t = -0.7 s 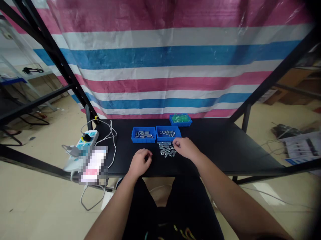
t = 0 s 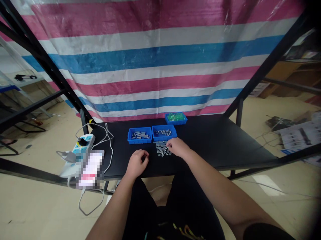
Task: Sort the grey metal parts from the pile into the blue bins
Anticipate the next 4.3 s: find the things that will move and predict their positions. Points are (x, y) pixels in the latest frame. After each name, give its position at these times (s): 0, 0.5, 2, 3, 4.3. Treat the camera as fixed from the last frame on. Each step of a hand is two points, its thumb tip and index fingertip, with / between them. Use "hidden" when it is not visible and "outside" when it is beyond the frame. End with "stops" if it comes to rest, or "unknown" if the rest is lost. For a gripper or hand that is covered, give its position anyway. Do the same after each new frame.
right hand: (170, 147)/(166, 148) (169, 149)/(167, 148) (168, 145)/(166, 143) (166, 139)/(165, 134) (156, 151)/(155, 152)

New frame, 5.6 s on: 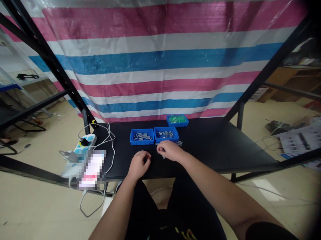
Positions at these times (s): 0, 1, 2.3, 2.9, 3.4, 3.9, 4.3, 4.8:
small grey metal part: (161, 149) (163, 140) hidden hidden hidden hidden hidden hidden
small grey metal part: hidden hidden (163, 152) (164, 138) hidden hidden hidden hidden
small grey metal part: hidden hidden hidden hidden (164, 156) (165, 136) hidden hidden
right hand: (160, 151)/(158, 152) (162, 142)/(162, 141) (166, 155)/(163, 154) (164, 140)/(165, 137) (164, 157)/(164, 157) (165, 139)/(164, 135) (169, 161)/(167, 161) (169, 141)/(165, 136)

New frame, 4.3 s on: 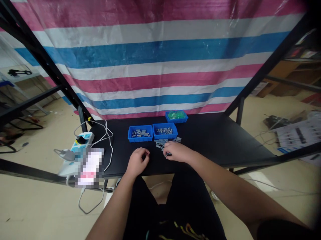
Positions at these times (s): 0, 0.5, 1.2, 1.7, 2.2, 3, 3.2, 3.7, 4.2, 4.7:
left hand: (147, 155)/(150, 155) (147, 155)/(150, 155) (147, 155)/(150, 155) (147, 155)/(150, 155) (147, 155)/(150, 155) (147, 155)/(150, 154) (147, 155)/(150, 155) (147, 155)/(150, 155) (152, 157)/(155, 151) (157, 154)/(160, 150)
right hand: (167, 157)/(165, 157) (167, 137)/(164, 133) (164, 149)/(161, 150) (164, 148)/(162, 147) (164, 136)/(163, 132) (166, 155)/(164, 152) (163, 157)/(161, 155) (162, 154)/(160, 155) (181, 132)/(178, 132) (177, 144)/(175, 142)

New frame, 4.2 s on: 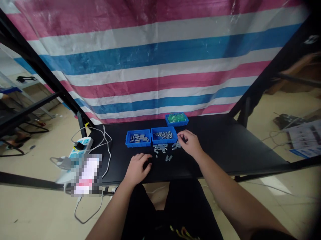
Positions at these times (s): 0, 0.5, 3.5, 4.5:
left hand: (150, 164)/(153, 158) (156, 161)/(159, 156) unknown
right hand: (180, 137)/(177, 137) (177, 149)/(174, 148) (172, 145)/(170, 142) (171, 152)/(167, 152)

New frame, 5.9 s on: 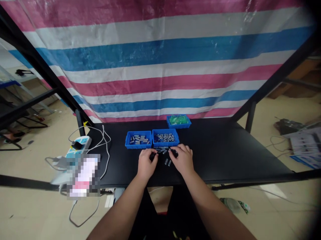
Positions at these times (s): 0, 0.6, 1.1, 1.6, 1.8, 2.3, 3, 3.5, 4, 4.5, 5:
grey metal cylinder: hidden hidden hidden hidden hidden hidden hidden hidden (158, 154) (137, 141) hidden
grey metal cylinder: hidden hidden hidden hidden hidden hidden hidden hidden (180, 146) (181, 147) (169, 154)
left hand: (156, 154)/(157, 153) (157, 155)/(159, 152) (156, 154)/(158, 152) (158, 155)/(159, 152) (161, 157)/(160, 152) (161, 157)/(162, 155) (159, 159)/(161, 158) (153, 159)/(152, 154) (157, 157)/(160, 156) (137, 141)/(136, 139) (169, 157)/(170, 152)
right hand: (171, 150)/(171, 148) (170, 144)/(170, 140) (164, 153)/(161, 151) (171, 150)/(168, 148) (177, 142)/(176, 137) (171, 153)/(168, 153) (169, 156)/(166, 157) (179, 144)/(176, 140) (183, 149)/(181, 144) (182, 148)/(182, 147) (173, 155)/(170, 152)

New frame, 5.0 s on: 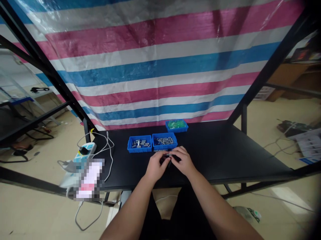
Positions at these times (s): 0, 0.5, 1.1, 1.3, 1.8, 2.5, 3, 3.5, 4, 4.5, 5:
grey metal cylinder: (168, 155) (140, 142) hidden hidden hidden hidden hidden hidden hidden hidden hidden
grey metal cylinder: hidden (179, 154) (168, 161) (154, 147) hidden hidden hidden hidden hidden hidden hidden
grey metal cylinder: hidden hidden (179, 149) (179, 148) (179, 148) (161, 142) hidden hidden hidden hidden hidden
grey metal cylinder: (170, 165) (170, 165) (170, 165) (170, 165) (170, 165) (170, 165) (173, 164) (165, 152) hidden hidden hidden
left hand: (168, 157)/(169, 153) (141, 144)/(140, 142) (167, 162)/(169, 160) (152, 151)/(152, 150) (148, 155)/(147, 152) (153, 167)/(156, 167) stops
right hand: (172, 156)/(169, 153) (181, 155)/(180, 152) (173, 161)/(169, 159) (179, 154)/(178, 148) (181, 150)/(180, 150) (161, 147)/(163, 144) (174, 167)/(172, 165) (161, 154)/(164, 151) (163, 161)/(162, 159) (174, 153)/(174, 152) (176, 155)/(176, 154)

